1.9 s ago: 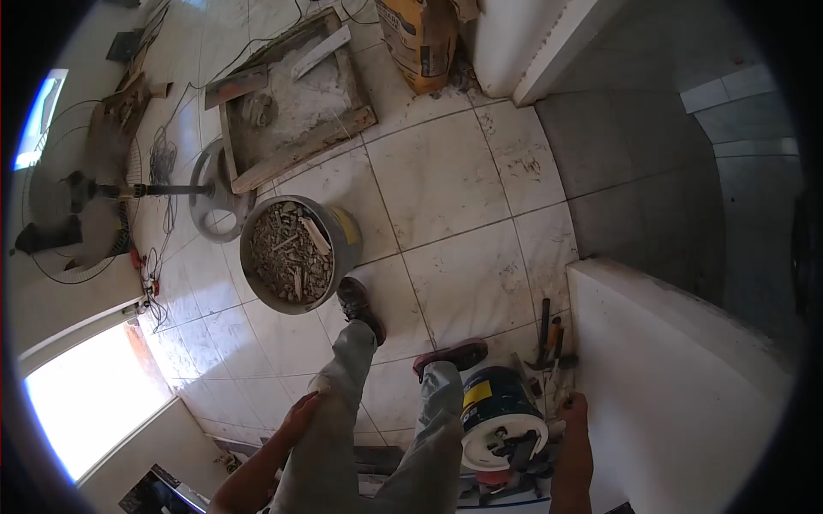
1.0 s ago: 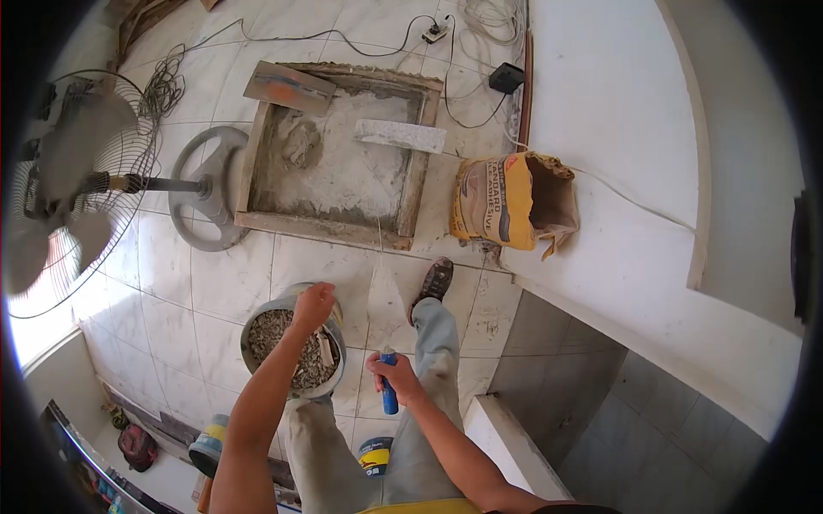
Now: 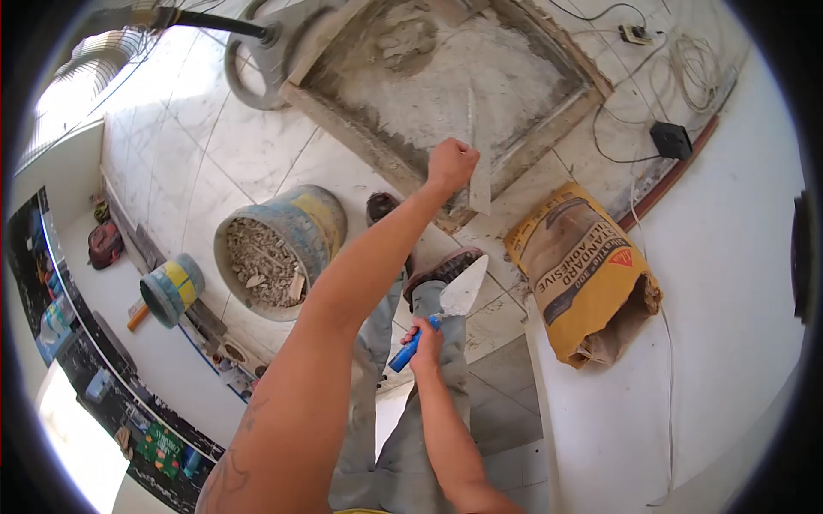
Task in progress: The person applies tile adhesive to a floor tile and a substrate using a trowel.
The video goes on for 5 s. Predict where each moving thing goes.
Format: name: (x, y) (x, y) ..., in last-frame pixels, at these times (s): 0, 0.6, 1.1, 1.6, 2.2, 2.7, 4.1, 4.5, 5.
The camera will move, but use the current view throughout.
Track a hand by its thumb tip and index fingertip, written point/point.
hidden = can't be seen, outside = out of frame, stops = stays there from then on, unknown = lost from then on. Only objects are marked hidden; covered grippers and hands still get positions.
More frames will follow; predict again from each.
pointed trowel with blue handle: (440, 315) (436, 276) (459, 247) (477, 246) (466, 243) (475, 234) (489, 231) (488, 231) (496, 225)
long white tile strip: (478, 152) (224, 293) (238, 266) (238, 266) (245, 273) (245, 263) stops
thin pale stick: (429, 203) (429, 203) (429, 203) (429, 203) (429, 203) (429, 203) (429, 203) (432, 153) hidden
left hand: (468, 151)/(461, 154) (229, 327)/(231, 321) (232, 288)/(232, 286) (288, 295)/(259, 289) (260, 295)/(232, 277) (390, 126)/(391, 123) (479, 125)/(471, 114) (444, 123)/(439, 121) (501, 95)/(501, 85)
right hand: (416, 318)/(419, 323) (409, 289)/(415, 293) (425, 257)/(429, 259) (448, 263)/(453, 265) (438, 254)/(442, 258) (447, 240)/(451, 245) (461, 231)/(463, 237) (463, 229)/(463, 234) (470, 224)/(471, 229)

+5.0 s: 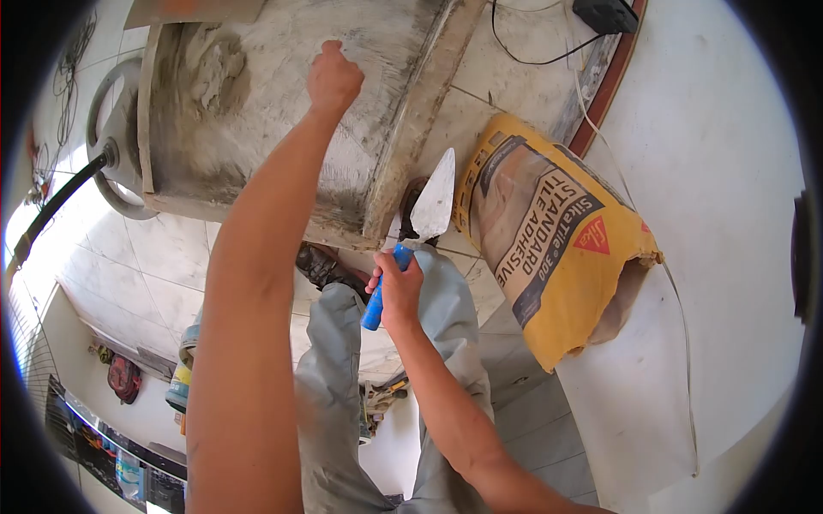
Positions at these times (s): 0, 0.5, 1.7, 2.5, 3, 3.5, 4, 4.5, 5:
pointed trowel with blue handle: (411, 235) (411, 239) (383, 253) (395, 249) (370, 233) (286, 258) (199, 287) (249, 297) (234, 279)
left hand: (344, 64)/(339, 51) (322, 112)/(326, 109) (231, 369)/(226, 364) (246, 375)/(248, 373) (320, 444)/(322, 439) unknown
right hand: (378, 253)/(384, 256) (380, 255)/(385, 258) (358, 265)/(366, 268) (368, 262)/(376, 265) (346, 266)/(356, 267) unknown

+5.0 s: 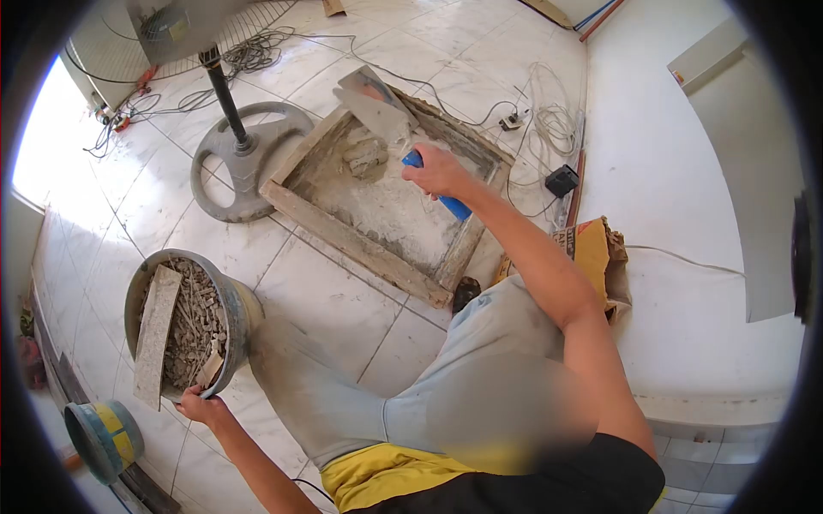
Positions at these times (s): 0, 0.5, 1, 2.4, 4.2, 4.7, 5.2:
pointed trowel with blue handle: (401, 144) (455, 233) (433, 307) (391, 271) (344, 186) (424, 204) (493, 223)
left hand: (192, 389)/(175, 384) (190, 386)/(168, 381) (183, 395)/(187, 394) (193, 391)/(175, 383) (190, 405)/(188, 405) unknown
right hand: (404, 169)/(413, 166) (454, 249)/(467, 240) (456, 340)/(474, 332) (402, 296)/(421, 290) (349, 203)/(368, 206) unknown

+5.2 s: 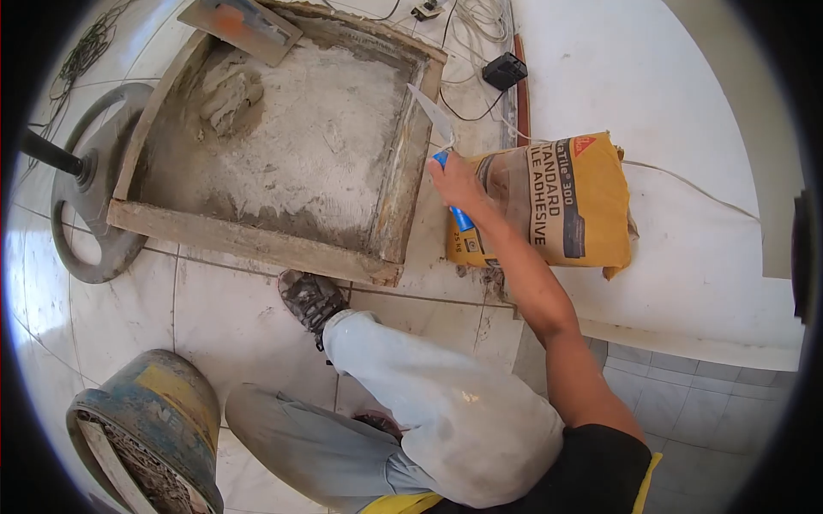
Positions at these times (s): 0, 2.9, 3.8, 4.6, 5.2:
pointed trowel with blue handle: (441, 148) outside (243, 196) (286, 134) (318, 134)
rectangular steel finishing trowel: (240, 24) (237, 39) (175, 177) (197, 187) (239, 187)
left hand: (207, 513)/outside (225, 406)/(215, 395) (156, 126)/(159, 146) (175, 154)/(194, 139) (193, 160)/(220, 139)
right hand: (427, 161)/(442, 173) (284, 29)/(303, 10) (304, 239)/(315, 205) (286, 174)/(306, 174) (306, 152)/(321, 150)

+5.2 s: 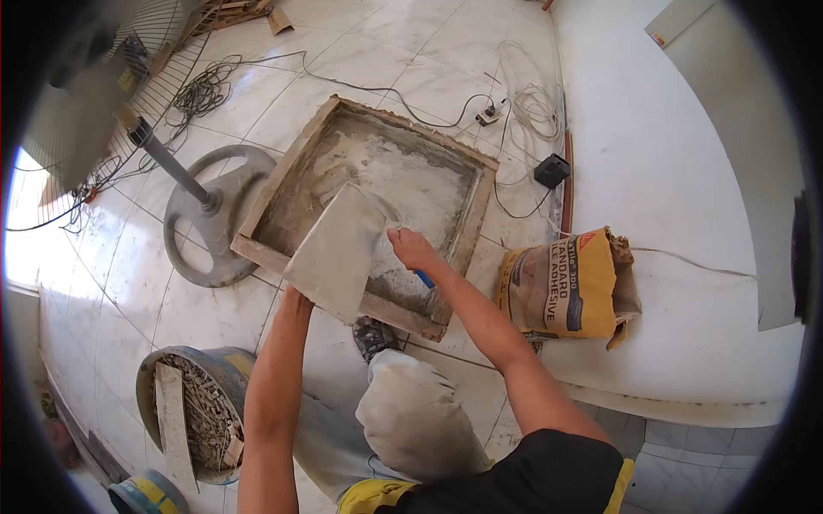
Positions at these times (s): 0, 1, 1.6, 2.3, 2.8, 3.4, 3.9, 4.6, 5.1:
pointed trowel with blue handle: (396, 229) (387, 257) (410, 264) (427, 275) (365, 254) (372, 232) (370, 241) (457, 205) (448, 195)
rectangular steel finishing trowel: (337, 252) (300, 222) (291, 218) (290, 194) (333, 252) (335, 262) (308, 260) (256, 229) (258, 235)
left hand: (318, 232)/(335, 222) (284, 223)/(296, 225) (276, 216)/(289, 222) (287, 200)/(284, 207) (322, 252)/(321, 252) (326, 257)/(318, 256) (322, 257)/(315, 250) (257, 226)/(245, 230) (254, 229)/(244, 233)
right hand: (387, 240)/(397, 239) (381, 262)/(380, 283) (399, 267)/(409, 276) (416, 287)/(432, 289) (381, 280)/(397, 275) (373, 231)/(362, 256) (375, 240)/(380, 265) (440, 203)/(438, 215) (426, 194)/(432, 201)

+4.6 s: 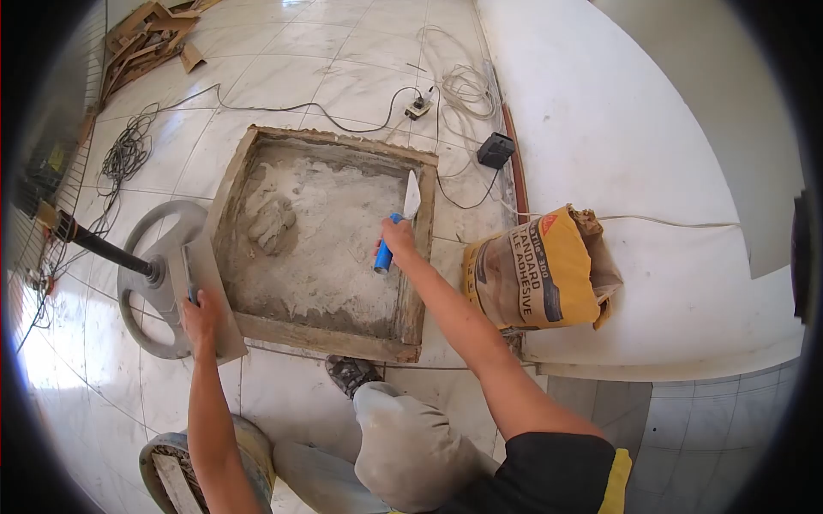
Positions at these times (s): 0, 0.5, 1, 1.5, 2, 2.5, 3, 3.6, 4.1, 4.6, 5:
pointed trowel with blue handle: (401, 216) (389, 207) (281, 140) (289, 147) (267, 146) (272, 148) (302, 147) (338, 158) (314, 149) (341, 147) (352, 150)
rectangular steel finishing trowel: (202, 293) (205, 299) (201, 302) (200, 305) (200, 308) (201, 310) (204, 309) stops
right hand: (382, 219)/(383, 231) (366, 211)/(374, 217) (293, 152)/(299, 147) (303, 153)/(308, 147) (282, 152)/(286, 146) (292, 152)/(294, 148) (320, 153)/(328, 141) (349, 163)/(359, 152) (335, 158)/(346, 148) (359, 157)/(371, 146) (373, 161)/(383, 148)

